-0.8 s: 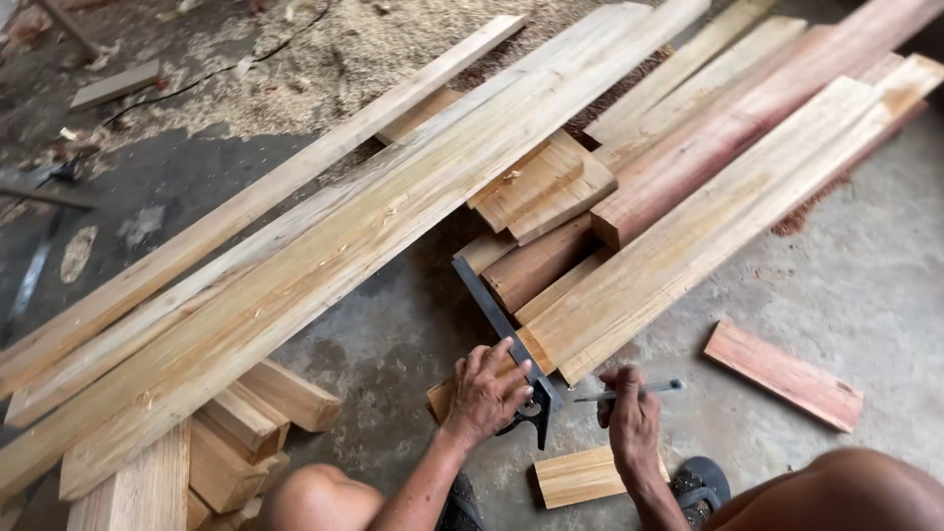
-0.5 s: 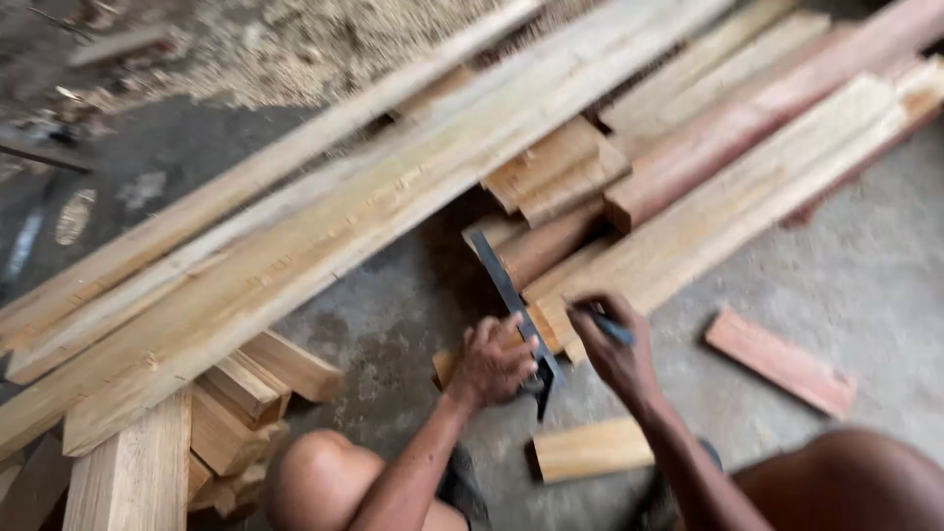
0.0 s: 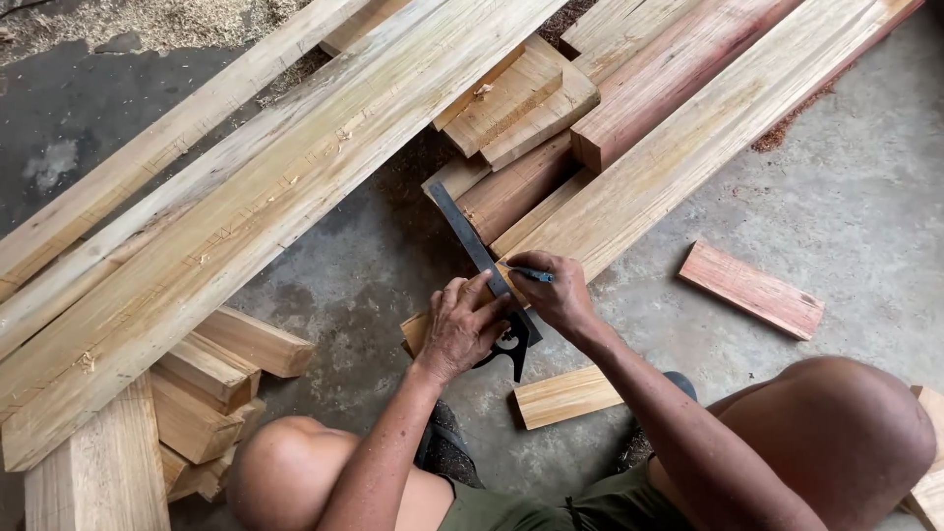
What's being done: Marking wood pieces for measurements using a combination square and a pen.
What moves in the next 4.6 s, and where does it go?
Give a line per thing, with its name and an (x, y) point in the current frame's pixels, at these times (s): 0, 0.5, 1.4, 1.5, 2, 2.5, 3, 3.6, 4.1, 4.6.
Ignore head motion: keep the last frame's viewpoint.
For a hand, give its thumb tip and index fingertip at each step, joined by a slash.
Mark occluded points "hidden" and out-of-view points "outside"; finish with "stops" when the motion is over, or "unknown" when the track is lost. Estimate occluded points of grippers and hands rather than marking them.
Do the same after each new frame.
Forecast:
blue-grey pen: (529, 273) (535, 283) (549, 323) (550, 323) (551, 322) (555, 319) (559, 298) (537, 258) (573, 293) (552, 322)
left hand: (504, 325)/(506, 300) (508, 323)/(512, 297) (513, 318)/(514, 296) (514, 317)/(515, 295) (518, 315)/(517, 293) (518, 314)/(517, 292) (519, 312)/(519, 291) (516, 316)/(523, 295) (524, 312)/(524, 292) (503, 304)/(486, 271)
right hand: (514, 276)/(512, 261) (524, 291)/(515, 278) (535, 314)/(525, 306) (537, 312)/(525, 305) (540, 310)/(529, 303) (540, 309)/(527, 302) (546, 298)/(539, 303) (525, 265)/(520, 251) (555, 307)/(564, 303) (525, 313)/(519, 313)

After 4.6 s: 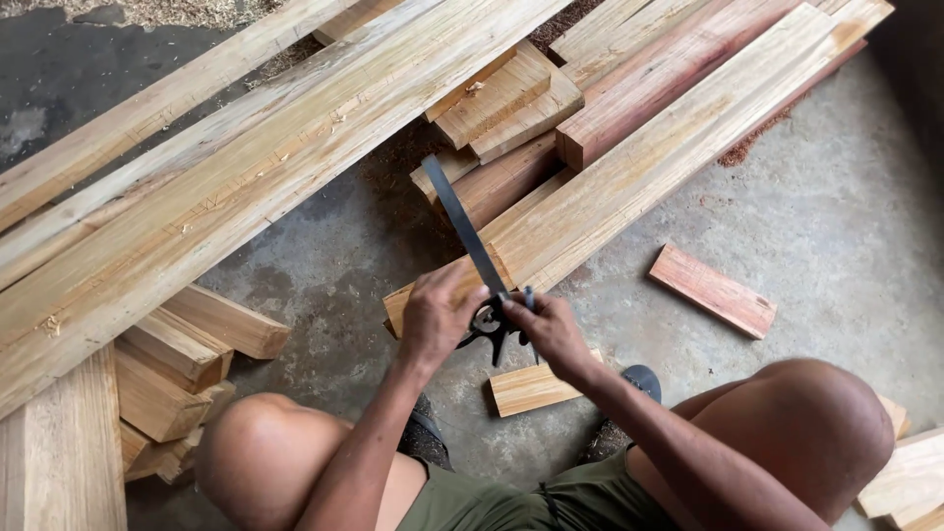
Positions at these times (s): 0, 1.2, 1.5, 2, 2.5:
combination square with black head: (482, 265) (429, 314) (428, 309) (426, 292) (424, 284)
blue-grey pen: (531, 317) (496, 328) (501, 332) (507, 317) (507, 313)
left hand: (485, 298)/(469, 266) (391, 309)/(370, 296) (417, 298)/(391, 271) (482, 322)/(483, 272) (481, 310)/(479, 268)
right hand: (506, 307)/(499, 308) (494, 348)/(478, 316) (488, 349)/(475, 317) (498, 330)/(486, 305) (498, 331)/(484, 301)

